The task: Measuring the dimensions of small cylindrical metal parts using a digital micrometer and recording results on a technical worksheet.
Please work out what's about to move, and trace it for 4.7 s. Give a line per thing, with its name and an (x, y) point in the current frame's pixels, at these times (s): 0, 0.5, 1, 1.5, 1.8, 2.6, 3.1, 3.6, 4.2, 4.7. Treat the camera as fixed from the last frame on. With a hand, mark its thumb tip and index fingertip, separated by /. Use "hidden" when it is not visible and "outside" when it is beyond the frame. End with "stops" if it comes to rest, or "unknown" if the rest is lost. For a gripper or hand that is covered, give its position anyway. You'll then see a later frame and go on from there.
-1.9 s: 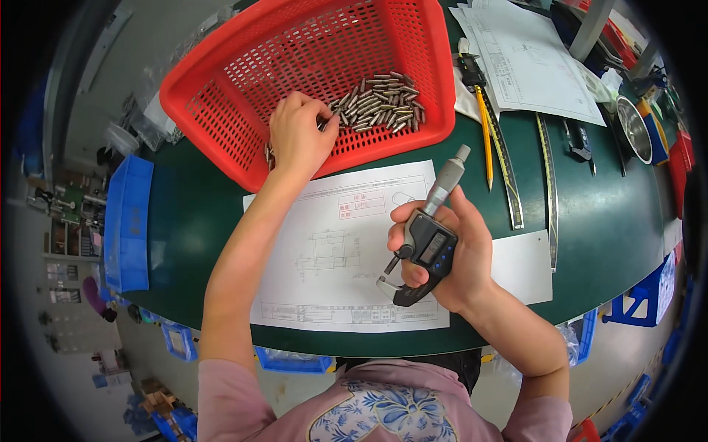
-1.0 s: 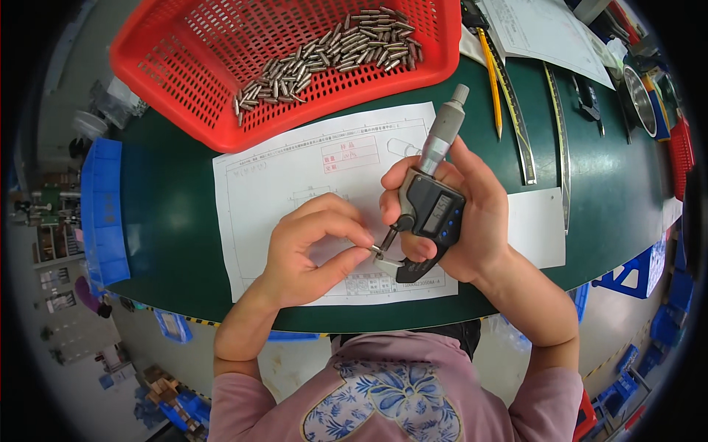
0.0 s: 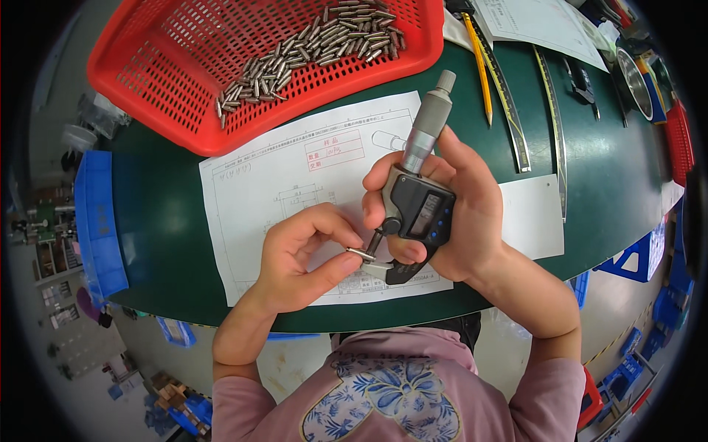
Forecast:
small cylindrical metal pin: (361, 254) (362, 254) (365, 257) (359, 255) (353, 256) (290, 158) hidden hidden hidden hidden
left hand: (352, 263)/(352, 242) (351, 260)/(349, 241) (352, 264)/(353, 247) (356, 264)/(351, 241) (347, 265)/(344, 248) (286, 161)/(280, 152) (327, 47)/(334, 34) (267, 52)/(266, 40) (356, 245)/(360, 225) (357, 251)/(359, 228)

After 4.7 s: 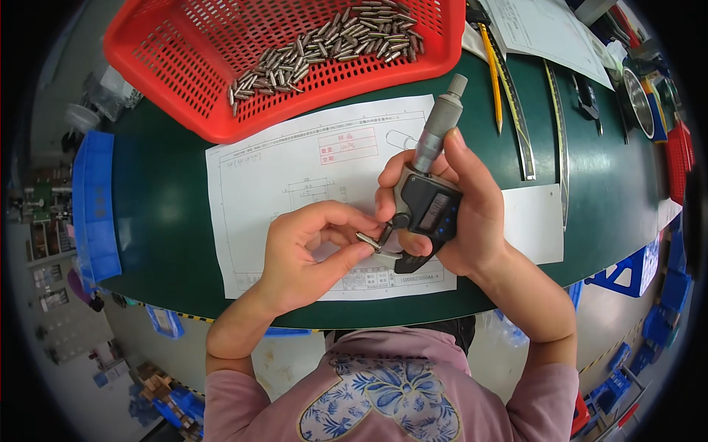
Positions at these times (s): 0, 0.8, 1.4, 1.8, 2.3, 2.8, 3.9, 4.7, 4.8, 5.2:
digital micrometer: (424, 197) (425, 194) (426, 195) (423, 194) (428, 194) (425, 193) (420, 191) (423, 186) (437, 178) (440, 181)
small cylindrical metal pin: hidden hidden hidden hidden hidden hidden hidden (342, 43) (347, 98) (363, 219)
left hand: (364, 247)/(368, 225) (363, 252)/(363, 229) (358, 247)/(360, 231) (361, 250)/(361, 234) (360, 254)/(364, 234) (362, 248)/(360, 231) (355, 247)/(355, 226) (342, 58)/(343, 49) (346, 103)/(346, 86) (359, 226)/(357, 206)
right hand: (462, 125)/(390, 179) (463, 122)/(387, 174) (461, 123)/(395, 181) (458, 129)/(391, 175) (464, 122)/(392, 176) (463, 124)/(391, 173) (459, 120)/(386, 175) (465, 122)/(394, 166) (479, 120)/(408, 157) (482, 124)/(416, 155)

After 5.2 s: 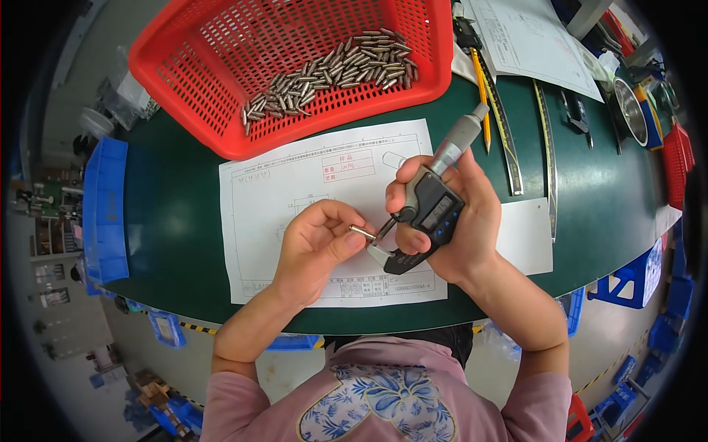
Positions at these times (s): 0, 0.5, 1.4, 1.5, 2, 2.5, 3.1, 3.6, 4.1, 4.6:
small cylindrical metal pin: (362, 232) (368, 240) (367, 246) (368, 246) (365, 247) (368, 246) (365, 248) (366, 249) hidden hidden
left hand: (358, 238)/(356, 220) (364, 245)/(363, 227) (357, 248)/(358, 231) (358, 248)/(359, 233) (363, 253)/(361, 235) (359, 253)/(363, 235) (361, 255)/(363, 239) (363, 254)/(365, 240) (311, 142)/(313, 131) (329, 76)/(330, 70)
right hand: (469, 144)/(408, 174) (472, 141)/(405, 178) (461, 145)/(397, 182) (462, 143)/(396, 183) (462, 140)/(397, 188) (462, 141)/(398, 182) (460, 140)/(392, 186) (458, 138)/(399, 187) (461, 146)/(393, 182) (458, 143)/(393, 182)

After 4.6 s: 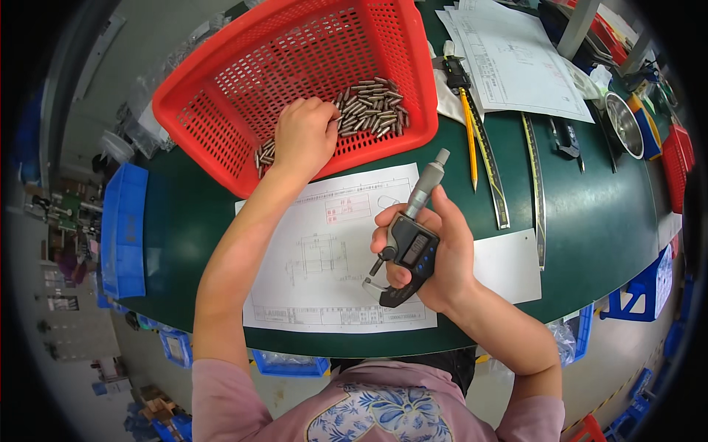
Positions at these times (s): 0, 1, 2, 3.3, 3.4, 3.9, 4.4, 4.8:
small cylindrical metal pin: hidden (368, 293) (359, 288) (359, 288) (360, 288) (364, 289) (360, 286) (305, 146)
left hand: (333, 123)/(333, 117) (357, 293)/(363, 285) (356, 293)/(358, 276) (354, 293)/(356, 277) (354, 292)/(356, 275) (355, 293)/(356, 280) (357, 294)/(357, 275) (307, 150)/(304, 143)
right hand: (442, 185)/(385, 222) (426, 192)/(376, 235) (430, 188)/(376, 236) (429, 186)/(380, 234) (428, 186)/(381, 235) (433, 188)/(377, 232) (431, 186)/(377, 233) (438, 191)/(380, 229)

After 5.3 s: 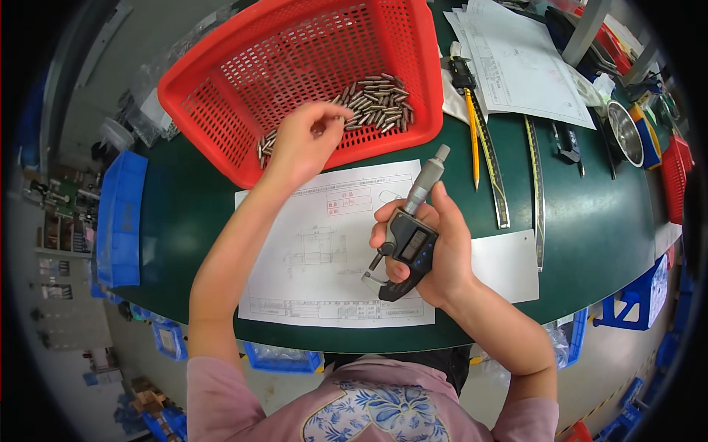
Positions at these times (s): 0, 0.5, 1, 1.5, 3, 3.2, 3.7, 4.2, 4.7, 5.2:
small cylindrical metal pin: hidden (360, 266) (363, 269) (358, 270) (360, 278) (361, 280) (339, 243) hidden hidden hidden
small cylindrical metal pin: hidden hidden hidden hidden hidden hidden hidden hidden (332, 125) (356, 266)
left hand: (342, 128)/(344, 124) (354, 270)/(359, 255) (356, 273)/(362, 258) (354, 273)/(355, 260) (353, 283)/(356, 267) (354, 287)/(357, 268) (334, 241)/(333, 227) (334, 109)/(327, 107) (328, 134)/(329, 128) (353, 271)/(357, 254)

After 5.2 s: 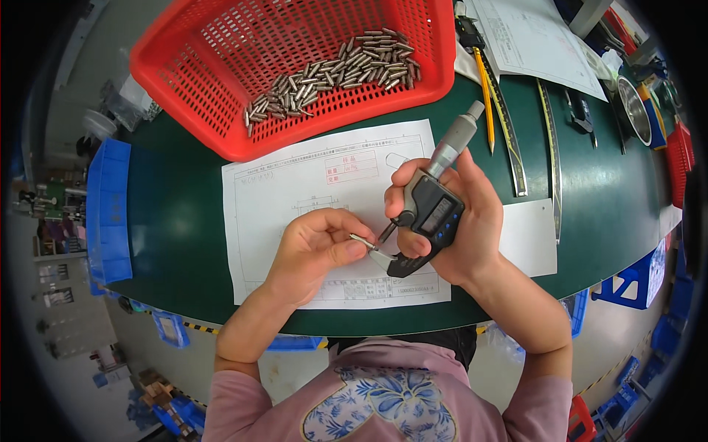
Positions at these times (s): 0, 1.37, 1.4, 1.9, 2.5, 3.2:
small cylindrical metal pin: (363, 242) (371, 251) (372, 251) (368, 252) (371, 252) (314, 165)
left hand: (360, 248)/(364, 229) (361, 256)/(366, 236) (361, 256)/(366, 236) (364, 256)/(358, 237) (364, 258)/(362, 238) (313, 174)/(307, 160)
right hand: (470, 147)/(401, 179) (461, 144)/(397, 184) (462, 144)/(398, 185) (461, 143)/(392, 191) (458, 144)/(396, 190) (462, 144)/(390, 171)

